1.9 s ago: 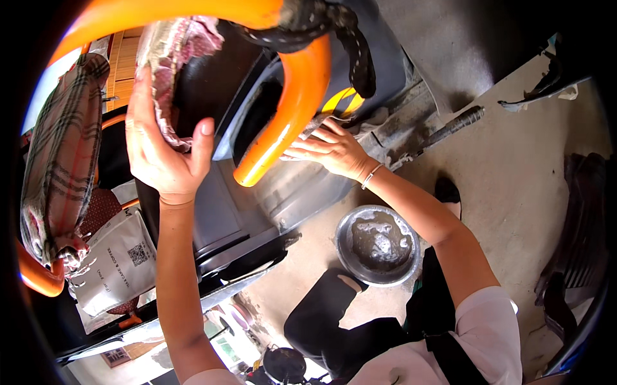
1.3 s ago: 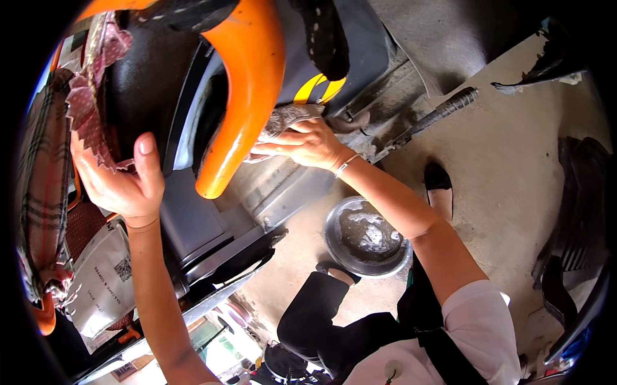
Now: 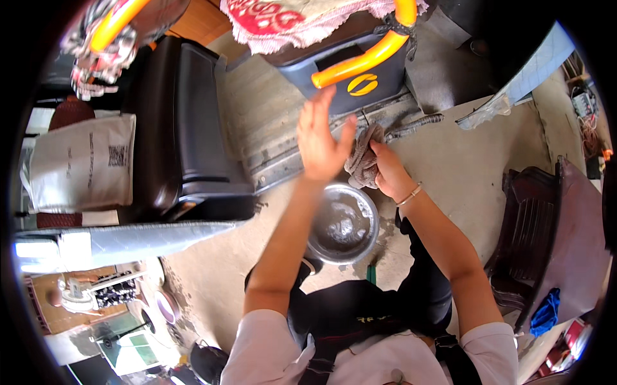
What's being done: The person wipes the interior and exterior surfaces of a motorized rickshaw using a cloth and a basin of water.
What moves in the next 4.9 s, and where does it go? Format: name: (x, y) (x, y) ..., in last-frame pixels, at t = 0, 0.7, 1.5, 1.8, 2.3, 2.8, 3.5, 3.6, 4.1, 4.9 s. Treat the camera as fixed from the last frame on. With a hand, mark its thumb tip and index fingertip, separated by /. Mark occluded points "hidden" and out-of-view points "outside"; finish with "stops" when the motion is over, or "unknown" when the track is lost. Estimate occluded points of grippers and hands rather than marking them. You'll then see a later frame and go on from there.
grey cleaning cloth: (363, 157) (317, 96) (302, 121) (273, 70) (301, 144) (317, 206) (323, 209) (323, 205) (348, 171) (311, 91)
left hand: (355, 115)/(333, 85) (301, 97)/(294, 95) (290, 113)/(289, 106) (277, 72)/(270, 68) (290, 142)/(291, 132) (272, 252)/(276, 242) (281, 257)/(285, 248) (282, 248)/(288, 242) (290, 215)/(294, 209) (296, 245)/(291, 232)
right hand: (370, 140)/(357, 140) (345, 204)/(349, 195) (346, 203)/(349, 195) (336, 210)/(335, 198) (334, 182)/(333, 166) (323, 167)/(321, 174) (341, 166)/(336, 174) (338, 168)/(333, 171) (350, 169)/(345, 157) (314, 97)/(316, 92)

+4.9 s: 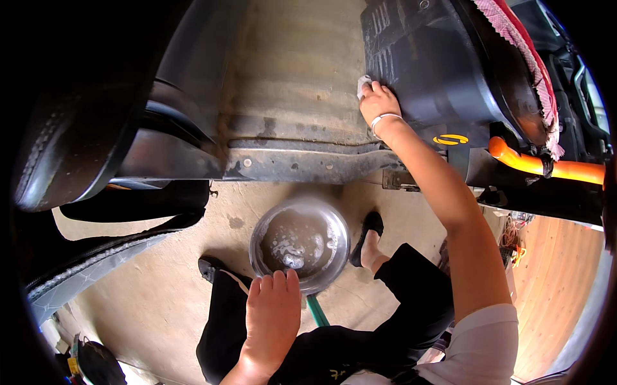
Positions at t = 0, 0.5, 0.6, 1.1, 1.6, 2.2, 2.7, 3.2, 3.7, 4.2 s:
grey cleaning cloth: (365, 87) (389, 10) (373, 26) (427, 3) (464, 85) (373, 74) (303, 174) (313, 247) (299, 241) (299, 262)
left hand: (295, 298)/(290, 278) (280, 313)/(275, 285) (280, 310)/(274, 283) (295, 309)/(289, 293) (291, 294)/(282, 290) (287, 275)/(278, 271) (268, 263)/(257, 257) (246, 279)/(235, 267) (255, 309)/(249, 290) (273, 300)/(268, 282)
right hand: (367, 96)/(368, 91) (398, 6)/(402, 7) (386, 22)/(388, 20) (432, 14)/(433, 11) (483, 103)/(482, 92) (388, 63)/(377, 64) (389, 147)/(359, 134) (324, 244)/(324, 229) (302, 265)/(296, 261) (313, 277)/(315, 276)

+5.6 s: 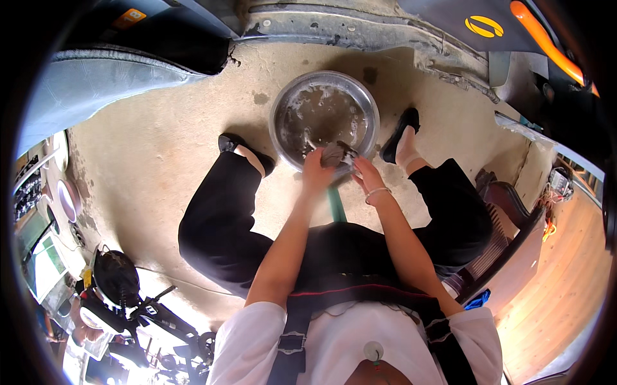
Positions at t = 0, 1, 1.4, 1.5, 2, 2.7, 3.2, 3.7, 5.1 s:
grey cleaning cloth: (336, 155) (336, 163) (343, 156) (338, 154) (333, 160) (340, 155) (335, 161) (359, 177) hidden
left hand: (327, 166)/(323, 151) (327, 136)/(336, 142) (338, 156)/(335, 142) (338, 156)/(337, 143) (314, 128)/(327, 130) (350, 177)/(339, 167) (342, 174)/(333, 177) (364, 190)/(366, 191) (320, 142)/(313, 143)
right hand: (355, 159)/(351, 158) (348, 152)/(342, 145) (350, 136)/(344, 137) (346, 134)/(340, 136) (353, 144)/(354, 134) (332, 136)/(335, 132) (338, 134)/(326, 134) (355, 141)/(356, 151) (357, 126)/(355, 124)

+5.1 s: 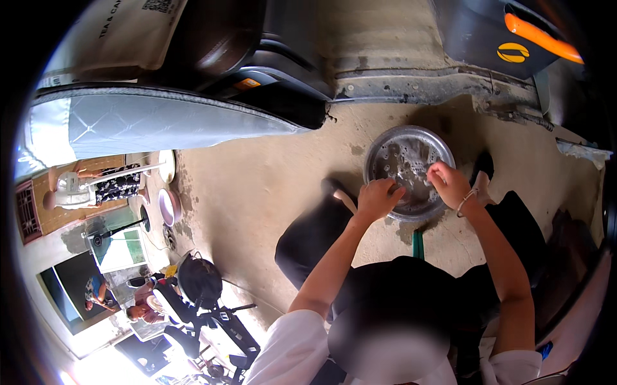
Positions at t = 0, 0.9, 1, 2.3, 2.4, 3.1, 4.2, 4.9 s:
grey cleaning cloth: hidden (279, 41) (299, 52) outside outside hidden (311, 32) (415, 145)
left hand: (402, 185)/(398, 186) (289, 69)/(292, 58) (311, 71)/(312, 65) outside outside (273, 101)/(273, 101) (312, 40)/(311, 38) (384, 115)/(393, 111)
right hand: (430, 170)/(430, 169) (431, 190)/(436, 186) (433, 187)/(439, 185) (433, 175)/(438, 175) (435, 173)/(439, 173) (438, 164)/(436, 165) (432, 174)/(431, 174) (424, 162)/(421, 126)

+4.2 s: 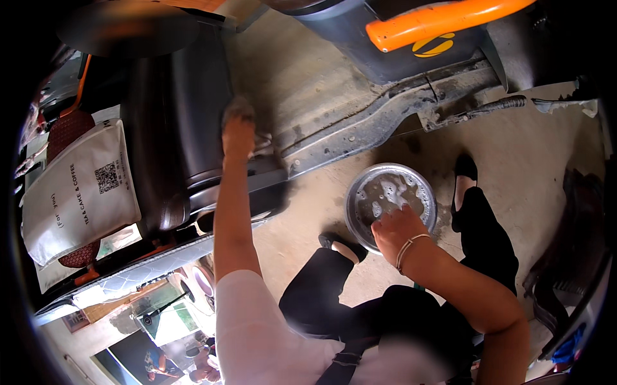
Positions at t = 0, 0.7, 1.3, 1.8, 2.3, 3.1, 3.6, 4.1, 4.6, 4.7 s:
grey cleaning cloth: (246, 123) (355, 216) (353, 98) (380, 79) outside (394, 126) (304, 11) (314, 22) (315, 7) outside
left hand: (249, 131)/(248, 128) (311, 207)/(322, 194) (321, 228)/(327, 217) (332, 242)/(334, 231) (338, 274)/(334, 256) (337, 273)/(329, 256) (341, 266)/(334, 253) (337, 259)/(330, 250) stops
right hand: (383, 234)/(384, 232) (368, 228)/(354, 196) (389, 107)/(350, 87) (389, 89)/(370, 85) outside (399, 122)/(384, 111) (305, 0)/outside (333, 13)/(303, 2) outside outside

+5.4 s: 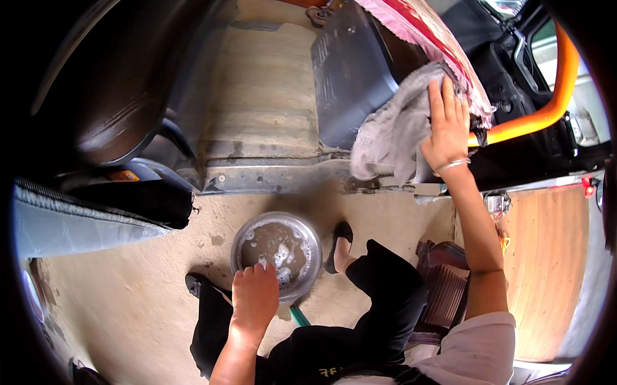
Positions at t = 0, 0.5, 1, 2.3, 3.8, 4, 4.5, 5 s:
grey cleaning cloth: (400, 130) (385, 103) (407, 103) (498, 120) (383, 175) (360, 223) (364, 211) (350, 211)
round metal basin: (276, 257) (276, 257) (276, 257) (276, 257) (276, 257) (276, 257) (280, 257) (269, 241)
left hand: (274, 282)/(266, 277) (266, 272)/(259, 265) (265, 268)/(257, 258) (245, 264)/(239, 251) (249, 257)/(241, 247) (242, 265)/(236, 261) (259, 292)/(259, 292) (223, 255)/(225, 256)
right hand: (429, 126)/(431, 80) (451, 120)/(458, 103) (417, 133)/(441, 117) (493, 110)/(511, 106) (399, 170)/(398, 151) (368, 209)/(364, 197) (374, 209)/(369, 196) (362, 210)/(357, 201)

